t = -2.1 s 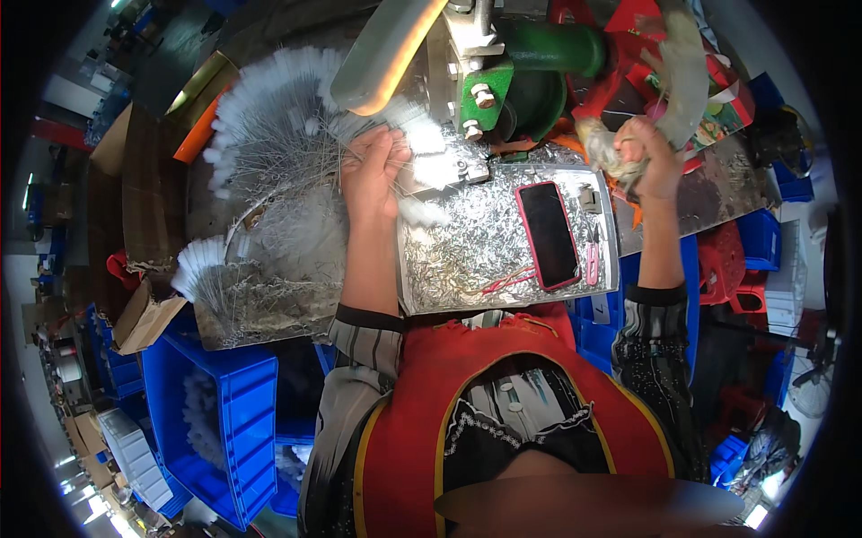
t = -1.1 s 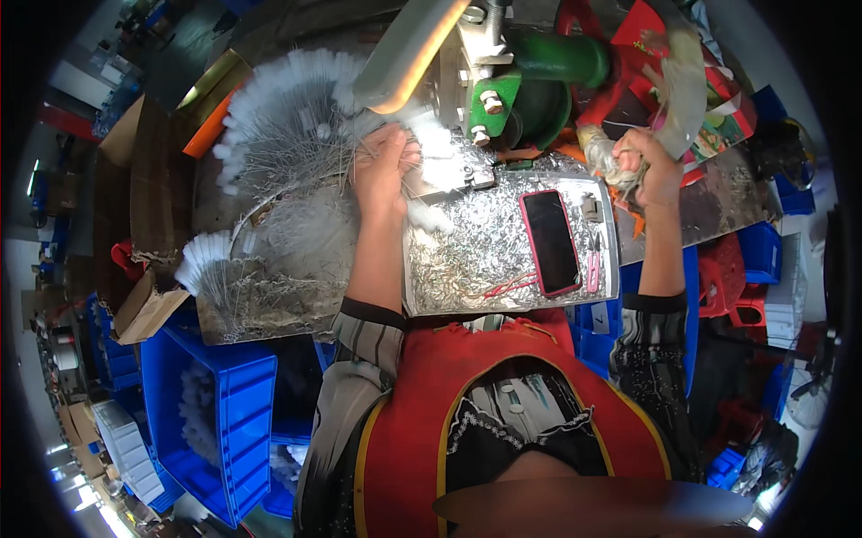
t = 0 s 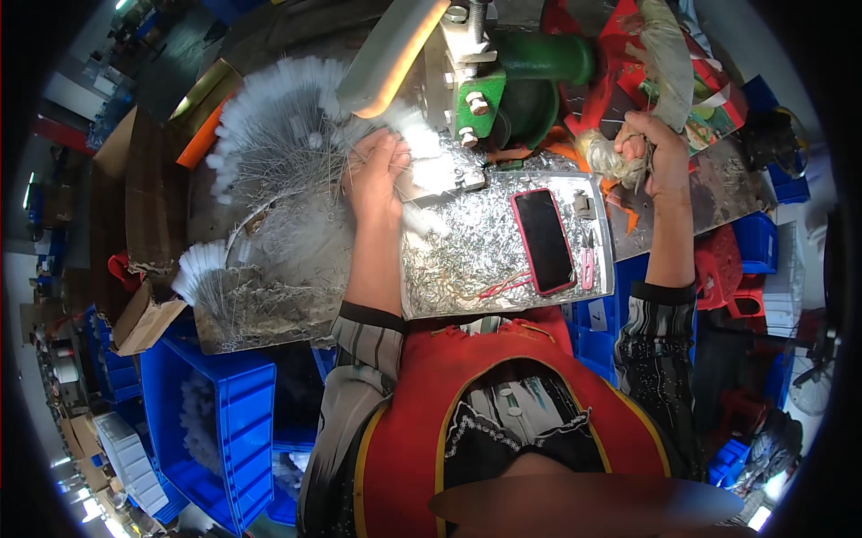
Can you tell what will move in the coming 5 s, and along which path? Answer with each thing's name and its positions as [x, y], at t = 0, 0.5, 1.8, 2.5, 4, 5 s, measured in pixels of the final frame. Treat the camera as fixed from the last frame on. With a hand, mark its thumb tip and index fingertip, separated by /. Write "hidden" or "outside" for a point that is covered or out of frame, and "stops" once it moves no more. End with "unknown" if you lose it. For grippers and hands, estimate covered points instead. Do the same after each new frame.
bunch of white wire-stem brushes: [399, 141] [403, 143] [388, 133] [389, 135] [383, 135] [379, 145]
loose white brush: [424, 221] [424, 221] [424, 221] [424, 221] [428, 174] hidden
left hand: [390, 137]/[386, 133] [395, 136]/[391, 131] [379, 133]/[381, 128] [378, 132]/[380, 129] [360, 137]/[360, 126] [377, 144]/[379, 148]
right hand: [633, 115]/[633, 129] [637, 117]/[637, 131] [625, 126]/[624, 142] [630, 123]/[627, 132] [456, 147]/[445, 149] [520, 174]/[519, 175]

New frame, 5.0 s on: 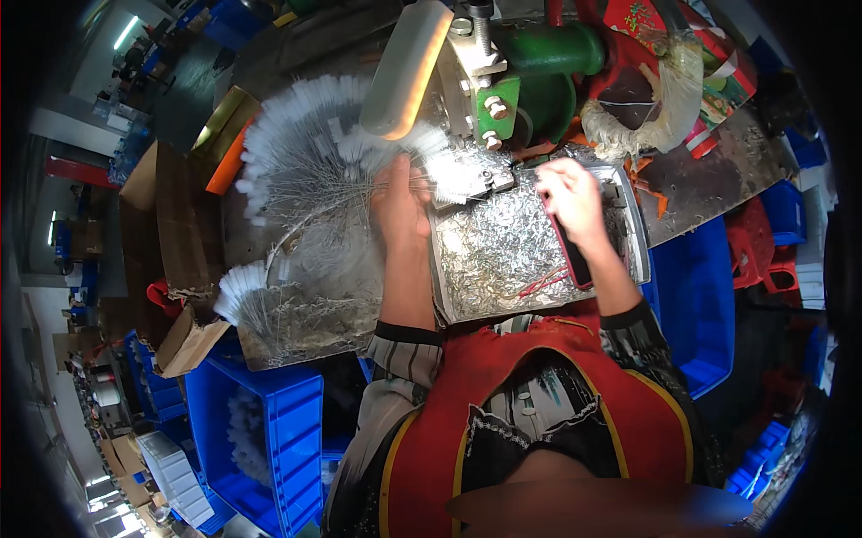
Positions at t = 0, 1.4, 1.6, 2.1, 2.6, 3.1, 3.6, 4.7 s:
left hand: [399, 158]/[402, 161] [407, 139]/[406, 142] [394, 145]/[394, 147] [403, 146]/[401, 147] [408, 138]/[406, 142] [396, 136]/[396, 142] [399, 130]/[398, 136] [387, 140]/[389, 146]
right hand: [542, 171]/[542, 171] [626, 114]/[628, 131] [640, 101]/[645, 124] [641, 104]/[646, 124] [646, 95]/[658, 125] [636, 109]/[638, 126] [645, 95]/[657, 124] [639, 104]/[650, 134]

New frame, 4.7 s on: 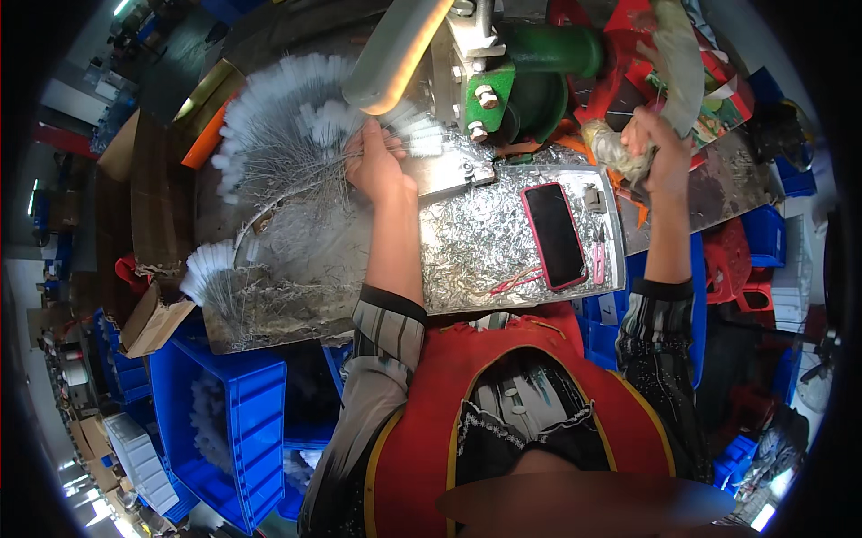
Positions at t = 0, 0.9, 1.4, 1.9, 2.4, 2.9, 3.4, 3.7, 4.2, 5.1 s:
red handwheel with cloth-wrapped rim: [644, 83] [644, 82] [641, 81] [646, 82] [637, 78] [623, 72] stops
bunch of white wire-stem brushes: [373, 134] [373, 133] [370, 134] [373, 132] [366, 142] [364, 157] [347, 172] [325, 198] [272, 245] [291, 244]
left hand: [374, 122]/[376, 128] [379, 117]/[380, 122] [377, 123]/[376, 125] [379, 122]/[380, 122] [381, 147]/[374, 143] [355, 205]/[349, 179] [345, 212]/[330, 197] [348, 236]/[330, 212] [327, 245]/[301, 221] [345, 242]/[335, 230]
right hand: [638, 115]/[645, 145] [644, 107]/[654, 136] [639, 110]/[646, 140] [646, 108]/[657, 139] [623, 125]/[619, 133] [449, 233]/[447, 233] [344, 251]/[353, 250] [350, 298]/[350, 286] [327, 228]/[326, 184] [293, 144]/[293, 160]

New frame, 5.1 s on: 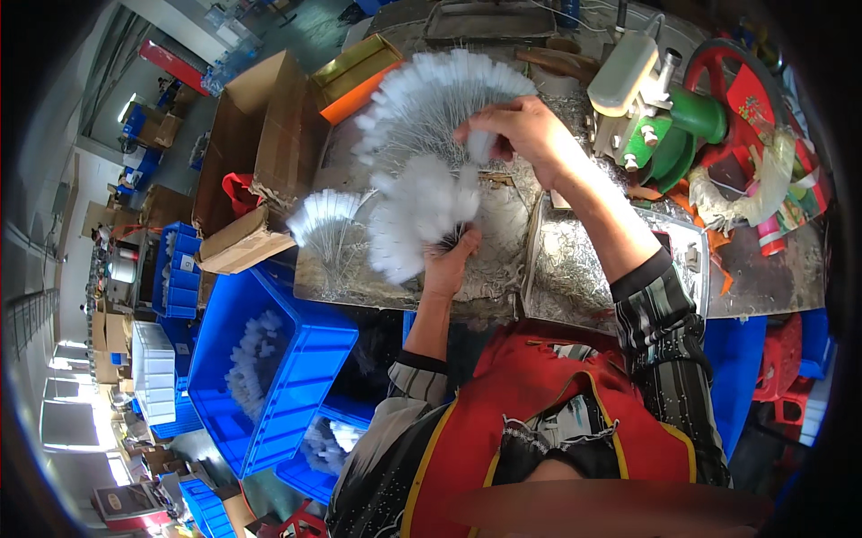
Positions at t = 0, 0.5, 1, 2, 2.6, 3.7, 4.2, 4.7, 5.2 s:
bunch of white wire-stem brushes: [424, 215] [383, 233] [448, 236] [280, 208] [337, 214] [299, 433] [378, 496] [399, 492] hidden
small bundle of white wire-stem brushes: [327, 226] [327, 226] [327, 226] [327, 226] [352, 228] hidden hidden hidden hidden
single white brush: [480, 145] [494, 103] hidden hidden hidden hidden hidden hidden hidden
left hand: [475, 231]/[467, 217] [439, 234]/[442, 216] [497, 236]/[481, 209] [316, 237]/[302, 238] [355, 256]/[320, 243] [305, 378]/[296, 386] [397, 462]/[396, 465] [409, 461]/[407, 460] [319, 436]/[307, 438]
right hand: [476, 121]/[469, 136] [500, 82]/[490, 92] [429, 178]/[428, 163] [489, 246]/[486, 240] [487, 275]/[487, 271] [502, 263]/[499, 258] [508, 257]/[505, 252] [517, 251]/[514, 246] [504, 245]/[504, 241]

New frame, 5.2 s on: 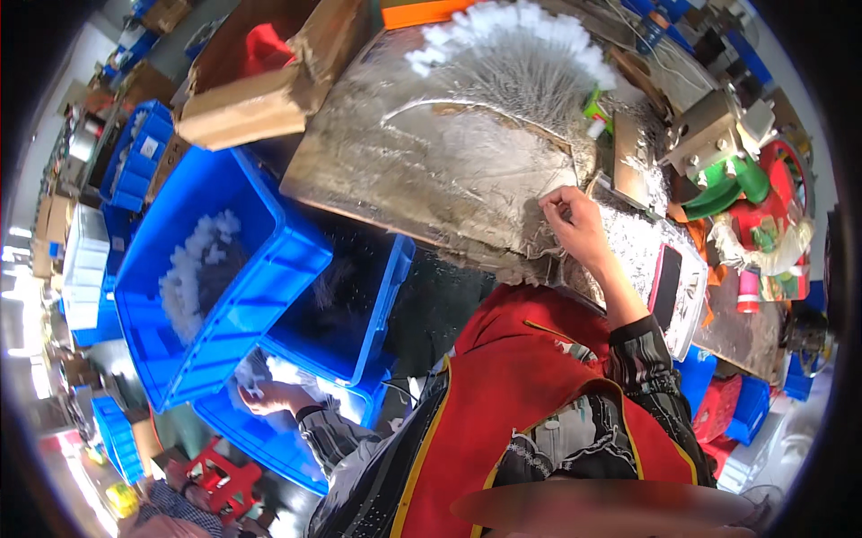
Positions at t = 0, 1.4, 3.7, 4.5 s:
large fanned pile of white brushes: [515, 61] [497, 52] hidden [524, 56]
left hand: [256, 375]/[242, 375] [465, 54]/[456, 50] [487, 91]/[483, 102] [468, 108]/[465, 105]
right hand: [545, 206]/[545, 202] [522, 100]/[524, 97] [508, 101]/[497, 87] [500, 81]/[502, 86]

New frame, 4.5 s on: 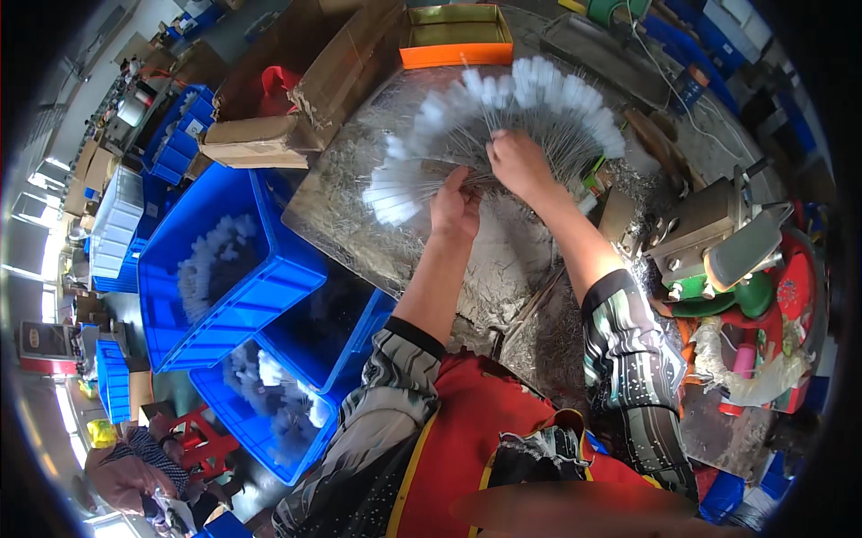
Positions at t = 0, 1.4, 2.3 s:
large fanned pile of white brushes: [525, 118] [515, 110] [460, 120]
handful of white wire-stem brushes: [408, 188] [400, 200] [477, 196]
left hand: [460, 168]/[460, 163] [458, 212]/[457, 202] [499, 237]/[494, 217]
right hand: [494, 144]/[497, 149] [492, 140]/[506, 138] [555, 107]/[527, 69]

